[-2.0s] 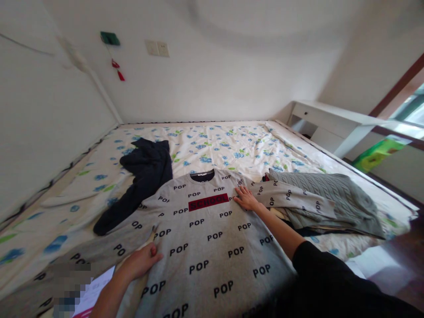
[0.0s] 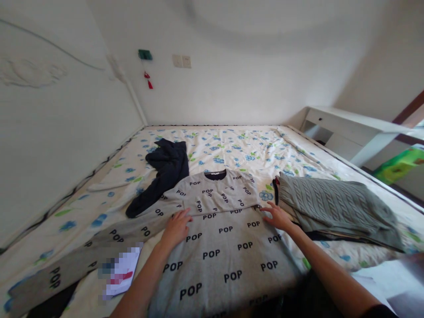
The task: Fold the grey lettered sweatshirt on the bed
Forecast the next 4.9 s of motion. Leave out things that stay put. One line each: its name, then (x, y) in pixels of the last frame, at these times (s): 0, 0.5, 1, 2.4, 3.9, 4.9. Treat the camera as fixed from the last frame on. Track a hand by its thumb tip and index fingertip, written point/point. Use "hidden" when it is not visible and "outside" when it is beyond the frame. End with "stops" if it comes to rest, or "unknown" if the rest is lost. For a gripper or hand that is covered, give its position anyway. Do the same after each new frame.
grey POP-lettered sweatshirt: (223, 230) (223, 230) (222, 230) (219, 226) stops
left hand: (183, 227)/(191, 222) (183, 222)/(187, 211) (185, 230)/(184, 223) (184, 224)/(183, 219) (183, 229)/(184, 222) (73, 292)/(77, 284)
right hand: (265, 217)/(259, 210) (258, 207)/(259, 202) (258, 210)/(256, 209) unknown

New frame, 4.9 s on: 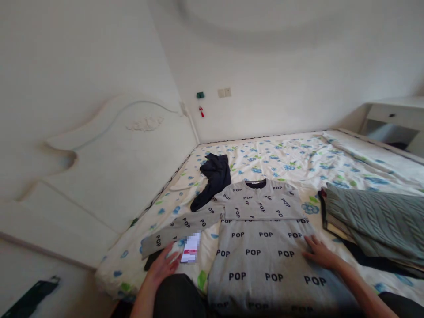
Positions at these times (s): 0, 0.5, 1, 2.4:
left hand: (173, 244)/(173, 241) (168, 221)/(163, 218) (241, 200)/(245, 192) (220, 214)/(222, 215)

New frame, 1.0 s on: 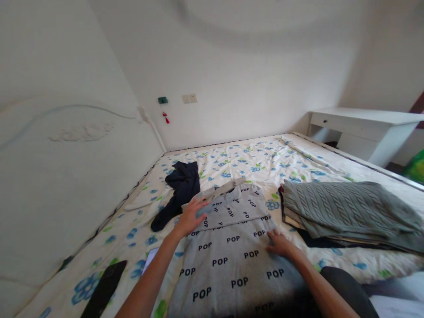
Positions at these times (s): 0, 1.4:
left hand: (205, 213)/(209, 204) (187, 232)/(189, 233)

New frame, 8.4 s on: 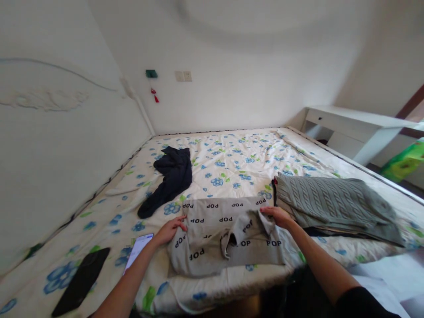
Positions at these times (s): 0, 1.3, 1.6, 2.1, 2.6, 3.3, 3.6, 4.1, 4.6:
left hand: (183, 232)/(183, 232) (194, 217)/(192, 215) (193, 205)/(190, 204) (185, 236)/(178, 236) (179, 255)/(175, 252) (191, 266)/(196, 266) (189, 261)/(193, 258) (180, 238)/(177, 239) (188, 227)/(182, 227)
right hand: (261, 212)/(262, 211) (260, 211)/(263, 208) (261, 203)/(264, 199) (268, 227)/(274, 222) (279, 229)/(276, 220) (283, 236)/(276, 237) (281, 237)/(277, 236) (272, 219)/(275, 219) (270, 212)/(271, 212)

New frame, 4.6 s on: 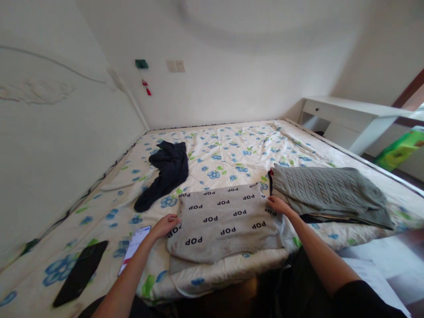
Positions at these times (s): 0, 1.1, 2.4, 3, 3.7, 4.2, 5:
left hand: (184, 219)/(179, 220) (211, 203)/(210, 194) unknown
right hand: (265, 202)/(266, 202) (243, 200)/(242, 191) (234, 194)/(237, 187) (251, 192)/(252, 186) (252, 192)/(253, 187) (210, 197)/(212, 188) (254, 191)/(256, 185)

